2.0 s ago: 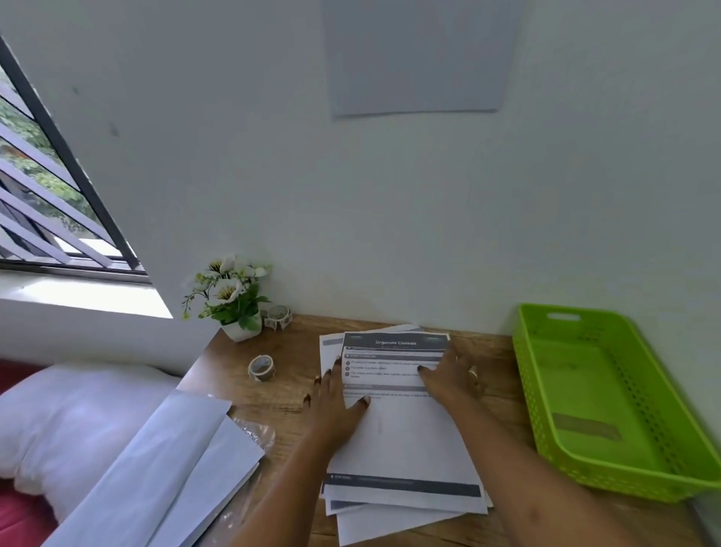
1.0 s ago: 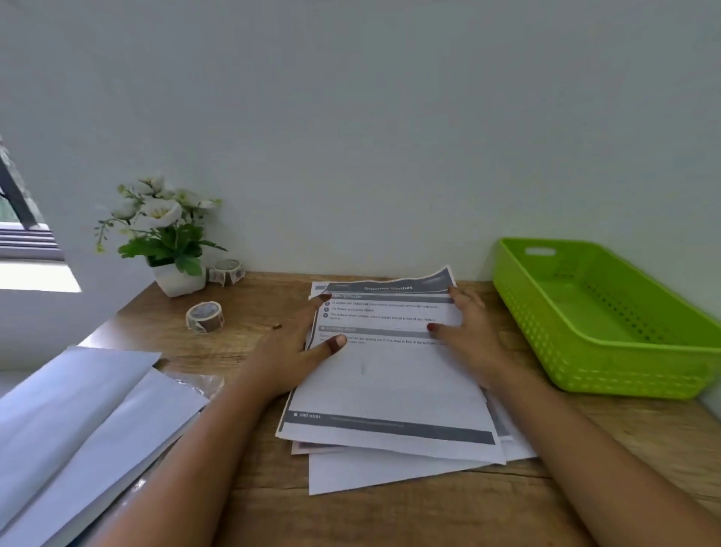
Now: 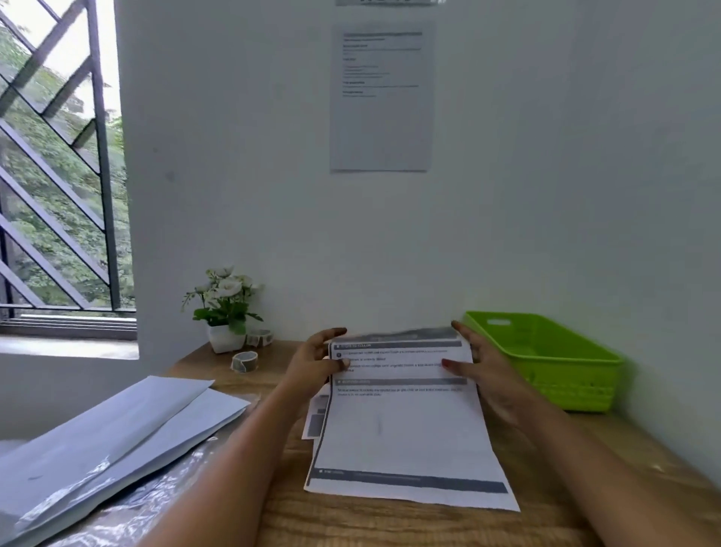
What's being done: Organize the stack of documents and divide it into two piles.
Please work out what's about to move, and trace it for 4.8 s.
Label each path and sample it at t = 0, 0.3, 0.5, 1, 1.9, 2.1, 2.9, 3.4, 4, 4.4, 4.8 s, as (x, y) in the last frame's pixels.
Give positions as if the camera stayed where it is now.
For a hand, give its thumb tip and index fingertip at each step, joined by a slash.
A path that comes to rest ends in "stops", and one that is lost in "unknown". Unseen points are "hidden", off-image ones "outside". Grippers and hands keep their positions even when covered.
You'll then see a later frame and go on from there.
printed sheet titled Organize Clothes: (403, 406) (397, 406) (403, 403) (402, 401) (396, 365) (393, 364) (396, 372) (458, 390) (483, 422) stops
printed sheet titled Wipe Railings: (315, 417) (315, 417) (315, 417) (315, 417) (315, 417) (315, 417) (315, 417) (315, 417) (358, 385) (346, 379) (331, 376)
left hand: (349, 366)/(347, 335) (343, 354)/(347, 343) (348, 351)/(349, 350) (342, 357)/(338, 347) (342, 382)/(337, 356) (341, 376)/(345, 360) (348, 371)/(357, 349) (390, 425)/(373, 387) (355, 408)/(373, 398) (378, 418)/(374, 372) (390, 435)/(376, 373)
right hand: (440, 363)/(447, 322) (435, 349)/(432, 334) (445, 348)/(445, 345) (445, 361)/(443, 343) (459, 342)/(453, 324) (449, 372)/(439, 353) (439, 377)/(436, 354) (474, 416)/(461, 404) (402, 419)/(405, 383) (402, 390)/(392, 367) (384, 385)/(387, 381)

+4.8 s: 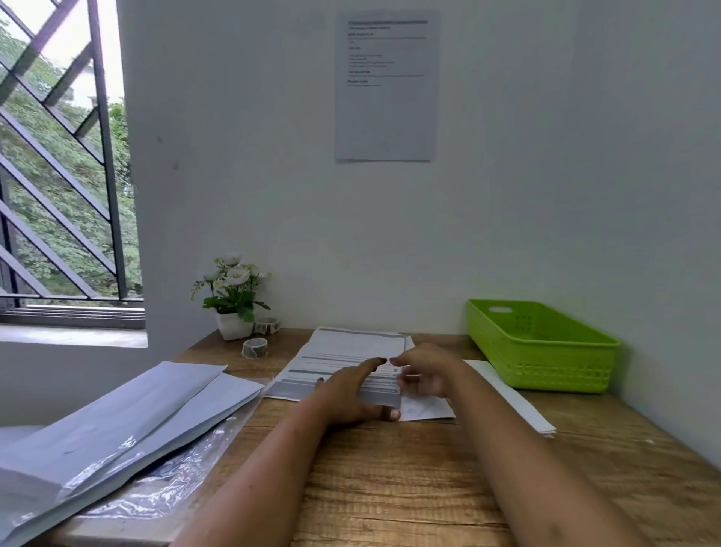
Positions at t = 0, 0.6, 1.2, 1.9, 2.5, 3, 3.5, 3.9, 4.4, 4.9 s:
printed sheet titled Wipe Railings: (344, 359) (360, 319) (349, 358) (386, 369) (397, 376) (393, 362) (391, 366) (391, 341) (390, 334) (387, 334)
left hand: (400, 414)/(384, 357) (366, 335)/(331, 302) (306, 321)/(323, 323) (345, 328)/(321, 300) (348, 333)/(348, 330) (346, 336)/(340, 326) (328, 318)/(340, 325) (342, 345)/(336, 322) (326, 335)/(336, 330) (345, 344)/(321, 309)
right hand: (392, 368)/(395, 365) (397, 309)/(392, 289) (366, 314)/(352, 302) (426, 317)/(430, 292) (426, 329)/(427, 327) (436, 313)/(436, 305) (438, 336)/(430, 327) (455, 308)/(447, 293) (445, 340)/(436, 326) (462, 310)/(457, 303)

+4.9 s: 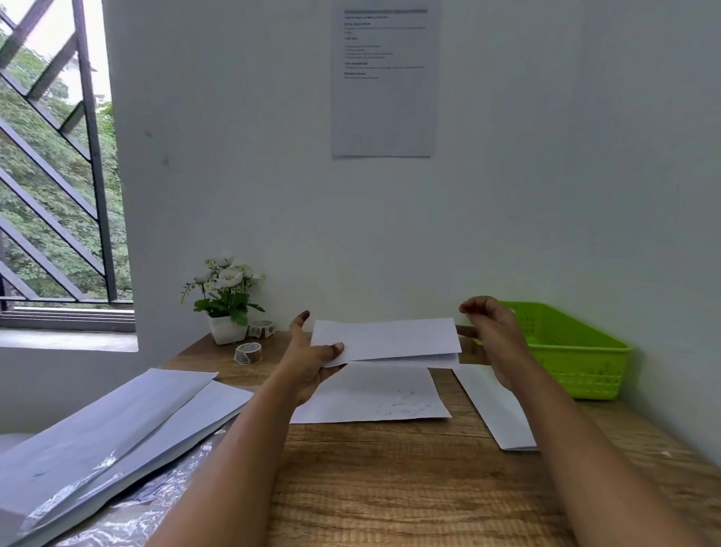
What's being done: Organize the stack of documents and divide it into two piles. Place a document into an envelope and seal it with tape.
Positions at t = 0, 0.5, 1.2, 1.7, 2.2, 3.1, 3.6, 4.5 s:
printed sheet titled Wipe Railings: (386, 342) (424, 327) (472, 384) (447, 373) (466, 421) (466, 421) (466, 421) (443, 396)
white envelope: (104, 424) (104, 424) (104, 424) (104, 424) (85, 420) (206, 326) (359, 351) (370, 367)
left hand: (342, 350)/(317, 313) (356, 366)/(357, 342) (381, 388)/(379, 369) (369, 394)/(363, 372) (193, 412)/(190, 403) (124, 350)/(142, 331) (355, 401)/(346, 365) (356, 388)/(377, 374)
right hand: (465, 313)/(460, 307) (468, 324)/(472, 320) (495, 386)/(476, 379) (466, 374)/(456, 367) (362, 416)/(365, 405) (169, 386)/(207, 346) (379, 391)/(384, 350) (445, 379)/(452, 350)

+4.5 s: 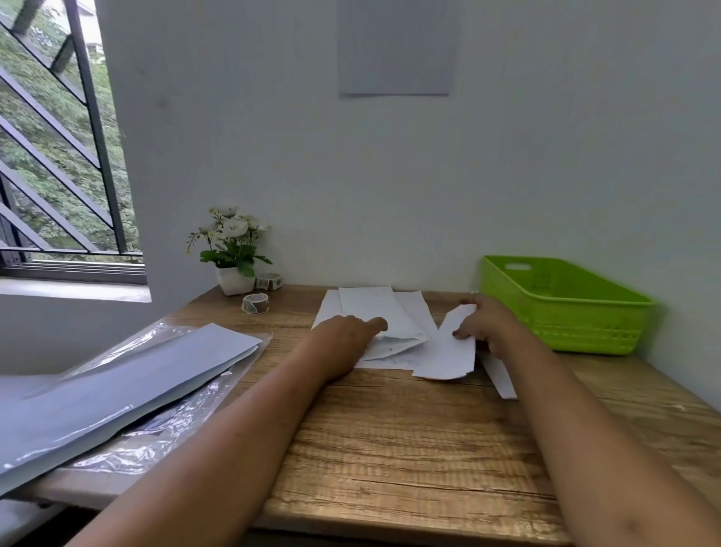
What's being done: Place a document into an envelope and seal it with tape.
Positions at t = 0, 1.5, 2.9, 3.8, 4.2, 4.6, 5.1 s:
printed sheet titled Wipe Railings: (449, 345) (445, 328) (398, 301) hidden hidden hidden hidden
white envelope: (377, 319) (377, 316) (344, 298) (389, 289) (380, 315) stops
left hand: (361, 337)/(383, 324) (351, 320)/(376, 318) (372, 317)/(384, 299) (378, 321)/(401, 308) (384, 349)/(374, 332) (374, 339)/(374, 335) (368, 343)/(373, 342)
right hand: (453, 331)/(461, 303) (439, 325)/(422, 328) (410, 299)/(408, 287) (413, 317)/(416, 291) (404, 348)/(399, 336) (411, 341)/(414, 345) (372, 344)/(393, 329)

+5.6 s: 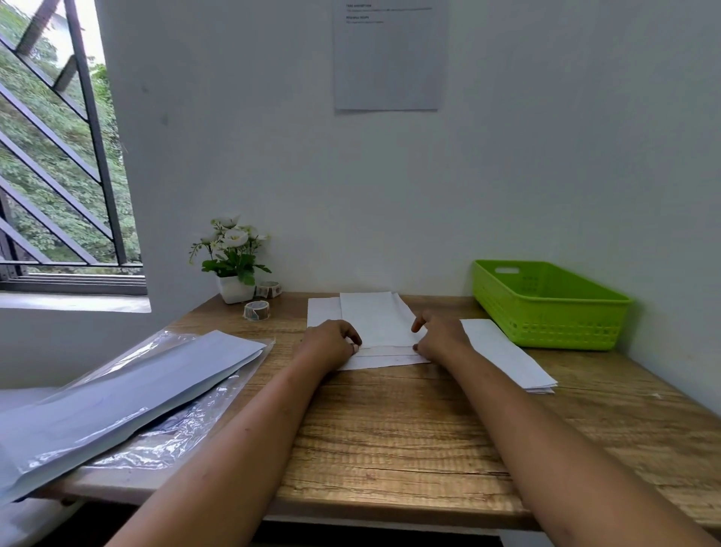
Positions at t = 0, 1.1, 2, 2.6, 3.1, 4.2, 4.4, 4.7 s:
white envelope: (377, 323) (387, 265) (377, 339) (378, 328) stops
small roll of patterned tape: (257, 310) (257, 310) (257, 310) (262, 306) (291, 309) (364, 304) (384, 308) (380, 307)
left hand: (357, 345)/(362, 342) (333, 268)/(351, 270) (296, 333)/(303, 327) (266, 321)/(260, 309) (277, 310)/(277, 305) (359, 311)/(363, 301) (380, 312)/(383, 306) (383, 311)/(383, 310)
right hand: (427, 343)/(416, 328) (438, 245)/(455, 238) (431, 343)/(450, 319) (400, 330)/(398, 320) (387, 329)/(382, 318) (384, 297)/(380, 280) (396, 293)/(388, 288) (398, 296)/(394, 295)

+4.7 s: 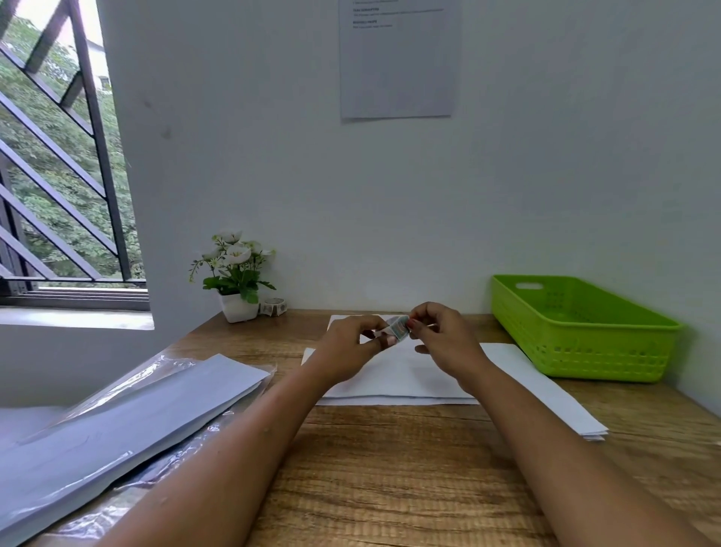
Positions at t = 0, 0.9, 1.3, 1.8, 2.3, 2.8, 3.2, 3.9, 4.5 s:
small roll of patterned tape: (391, 330) (308, 331) (281, 341) stops
small piece of patterned tape: (402, 326) (421, 334) (447, 342) (456, 353) (458, 354) (458, 346) (450, 356) (454, 358) (455, 361)
left hand: (395, 336)/(394, 335) (299, 335)/(301, 328) (346, 331)/(353, 315) (435, 374)/(443, 365) (441, 361)/(441, 348) (441, 360)/(441, 339) (439, 360)/(444, 349) (430, 360)/(445, 358) (434, 360)/(445, 351)
right hand: (411, 319)/(406, 319) (430, 331)/(427, 331) (455, 333)/(453, 336) (462, 337)/(458, 344) (459, 341)/(457, 348) (464, 335)/(454, 340) (455, 344)/(445, 346) (459, 350)/(451, 350) (466, 360)/(453, 354)

